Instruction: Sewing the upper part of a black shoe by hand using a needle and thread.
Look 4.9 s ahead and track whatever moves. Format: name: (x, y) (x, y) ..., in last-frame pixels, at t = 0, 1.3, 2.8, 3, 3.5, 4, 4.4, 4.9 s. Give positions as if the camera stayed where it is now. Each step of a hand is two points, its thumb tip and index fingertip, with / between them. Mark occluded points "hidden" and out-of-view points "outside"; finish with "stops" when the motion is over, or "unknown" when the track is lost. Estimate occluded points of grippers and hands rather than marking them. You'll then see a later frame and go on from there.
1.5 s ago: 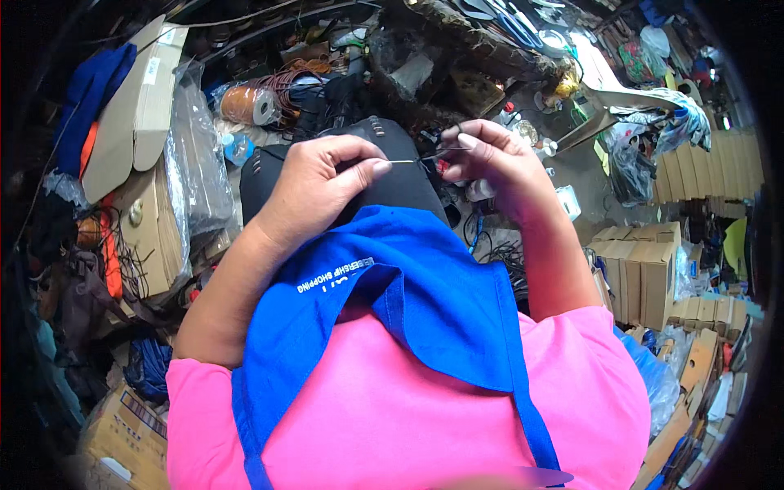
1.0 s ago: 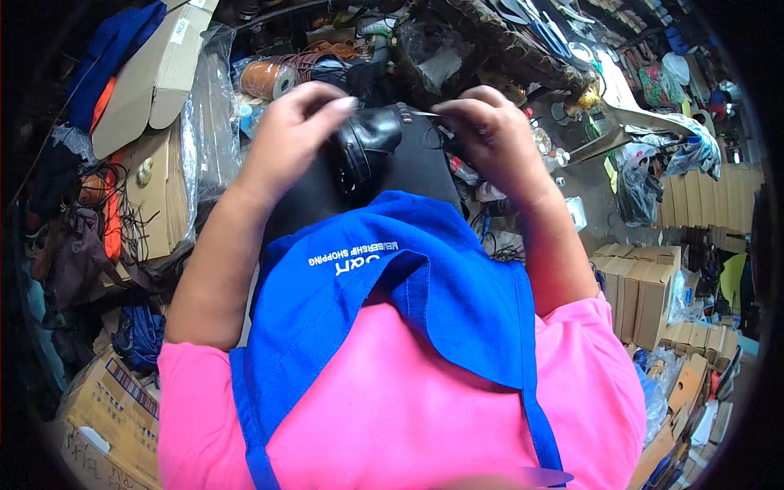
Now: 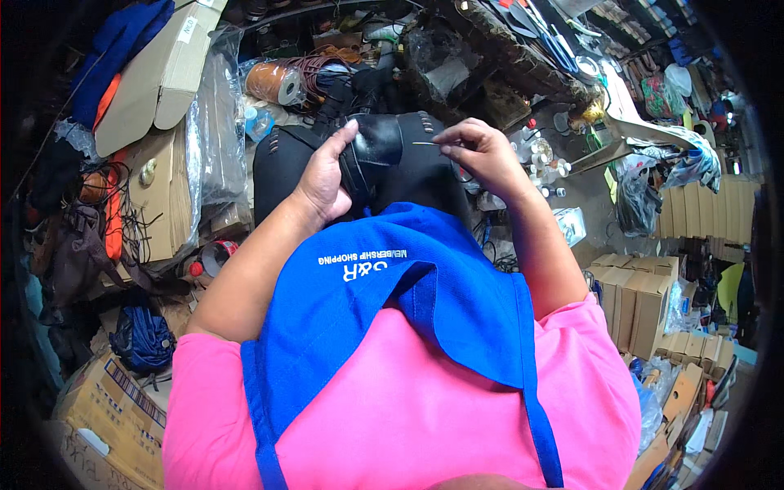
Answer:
black leather shoe: (371, 149) (380, 156) (386, 155) (386, 154) (385, 151) (383, 150) (384, 140) (371, 157)
left hand: (352, 122)/(384, 129) (365, 125)/(397, 137) (370, 127)/(395, 136) (369, 126)/(394, 134) (371, 121)/(391, 132) (369, 120)/(393, 132) (370, 104)/(397, 115) (359, 110)/(382, 122)
right hand: (446, 151)/(439, 141) (411, 156)/(404, 157) (403, 159)/(387, 150) (402, 157)/(386, 149) (399, 151)/(391, 147) (404, 146)/(400, 141) (418, 120)/(420, 106) (375, 124)/(368, 117)

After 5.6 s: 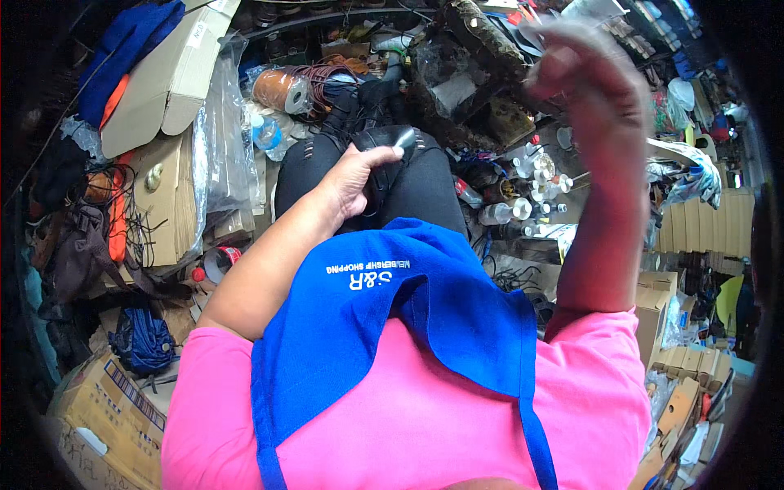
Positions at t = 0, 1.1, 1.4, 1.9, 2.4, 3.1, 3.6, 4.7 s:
sewing needle with black thread: (534, 17) (403, 153) (398, 154) (399, 162) (398, 161) (396, 166) (407, 165) hidden
left hand: (392, 146)/(404, 141) (390, 161)/(384, 148) (378, 156)/(383, 150) (380, 164)/(390, 153) (381, 162)/(392, 152) (378, 164)/(391, 155) (387, 172)/(395, 160) (355, 163)/(364, 158)
right hand: (549, 64)/(537, 33) (413, 156)/(409, 151) (407, 157)/(402, 154) (406, 165)/(400, 163) (405, 167)/(400, 162) (406, 169)/(399, 163) (416, 168)/(417, 163) (383, 146)/(401, 159)

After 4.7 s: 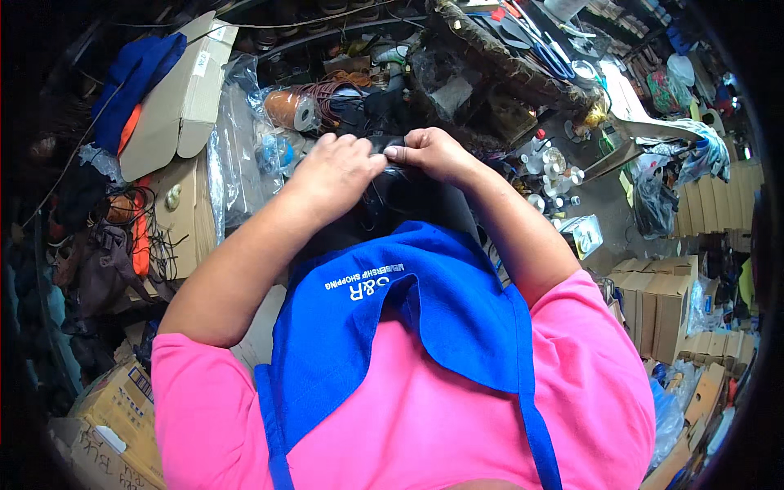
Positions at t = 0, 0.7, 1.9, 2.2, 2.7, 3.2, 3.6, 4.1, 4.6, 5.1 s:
sewing needle with black thread: hidden hidden hidden hidden hidden hidden hidden (451, 153) (412, 173) hidden
left hand: (360, 172)/(368, 167) (353, 196)/(353, 196) (243, 200)/(248, 190) (192, 167)/(205, 176) (269, 189)/(265, 181) (379, 150)/(390, 154) (381, 153)/(404, 155) (369, 153)/(399, 158) stops
right hand: (386, 154)/(406, 165) (374, 171)/(397, 178) (384, 161)/(412, 171) (387, 164)/(410, 172) (437, 184)/(445, 171) (519, 137)/(514, 147) (545, 137)/(541, 127) (465, 156)/(460, 148) (413, 184)/(406, 177) (414, 184)/(407, 179)

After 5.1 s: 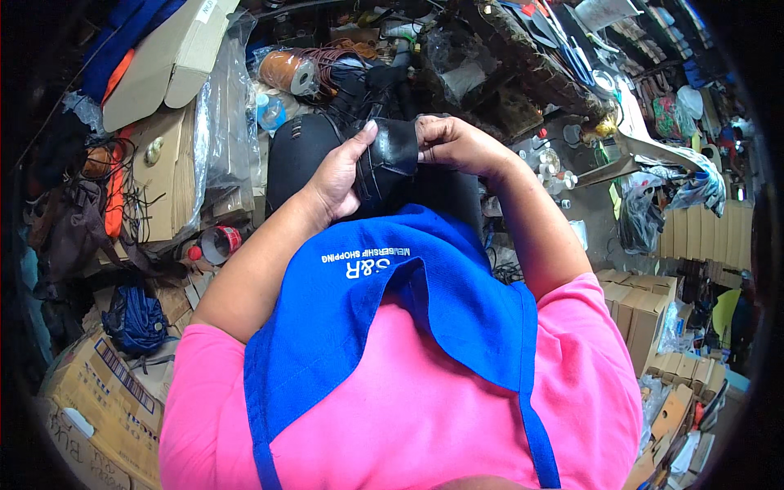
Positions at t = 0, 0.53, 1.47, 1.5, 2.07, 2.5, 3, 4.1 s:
left hand: (372, 122)/(401, 136) (384, 124)/(405, 139) (382, 123)/(400, 134) (384, 124)/(403, 135) (274, 190)/(273, 193) (125, 204)/(132, 199) (140, 171)/(156, 180) (377, 161)/(386, 122)
right hand: (416, 162)/(408, 155) (410, 161)/(398, 149) (395, 149)/(394, 143) (402, 138)/(401, 132) (575, 138)/(559, 127) (475, 178)/(492, 182) (479, 177)/(490, 180) (471, 145)/(466, 130)

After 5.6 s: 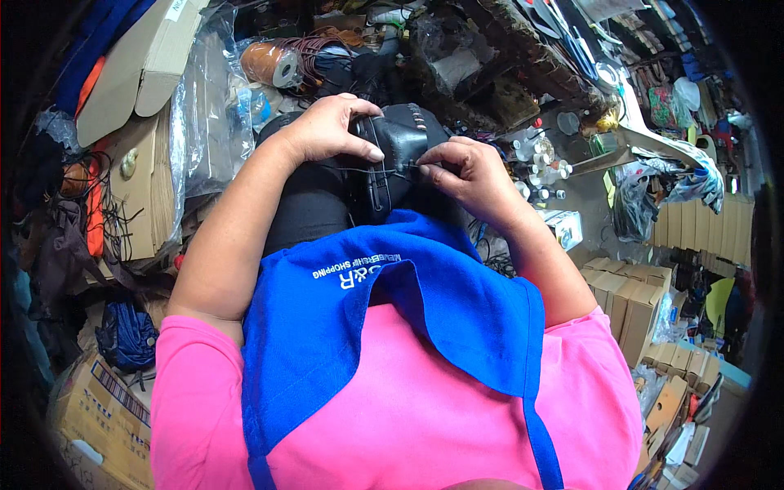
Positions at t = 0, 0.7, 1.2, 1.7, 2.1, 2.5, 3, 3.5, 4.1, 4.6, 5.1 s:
sewing needle with black thread: hidden hidden hidden (373, 162) (380, 164) (381, 165) (376, 162) (401, 161) (476, 151) hidden hidden
sewing needle with black thread: (414, 165) (401, 164) (393, 168) (390, 170) (391, 170) (391, 170) (380, 167) (368, 165) (240, 171) hidden hidden
left hand: (371, 159)/(378, 117) (375, 158)/(378, 115) (335, 149)/(354, 126) (344, 160)/(356, 152) (351, 169)/(360, 162) (356, 169)/(367, 161) (368, 168)/(370, 158) (354, 166)/(359, 159) (233, 173)/(233, 172) (177, 146)/(188, 164) (359, 150)/(347, 109)
right hand: (428, 173)/(427, 164) (411, 171)/(409, 165) (417, 179)/(404, 165) (417, 168)/(399, 161) (416, 175)/(399, 164) (412, 179)/(397, 163) (393, 170)/(391, 161) (415, 170)/(413, 160) (486, 151)/(486, 147) (546, 99)/(533, 100) (412, 142)/(415, 112)

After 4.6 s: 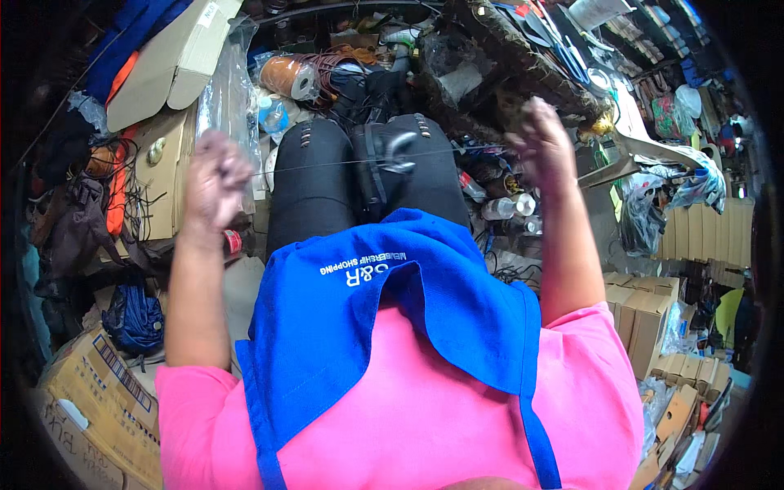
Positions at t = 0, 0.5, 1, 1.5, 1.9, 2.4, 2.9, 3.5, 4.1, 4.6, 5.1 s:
black leather shoe: (383, 159) (395, 155) (403, 166) (403, 169) (404, 169) (403, 170) (402, 168) stops
sewing needle with black thread: hidden hidden hidden (423, 181) (429, 193) (422, 184) (414, 181) (412, 182) (410, 182) (405, 183) hidden
left hand: (210, 130)/(218, 148) (373, 151)/(364, 115) (381, 174)/(392, 128) (389, 171)/(384, 135) (388, 171)/(385, 136) (387, 171)/(385, 136) (388, 171)/(385, 135) (382, 172)/(383, 136) (387, 172)/(381, 136) (384, 172)/(383, 137) (350, 169)/(374, 153)
right hand: (544, 106)/(533, 108) (422, 146)/(426, 120) (435, 171)/(432, 146) (441, 191)/(440, 180) (444, 197)/(443, 189) (435, 191)/(432, 181) (429, 188)/(426, 178) (422, 187)/(418, 180) (419, 188)/(417, 184) (417, 190)/(419, 180) (429, 194)/(416, 183)

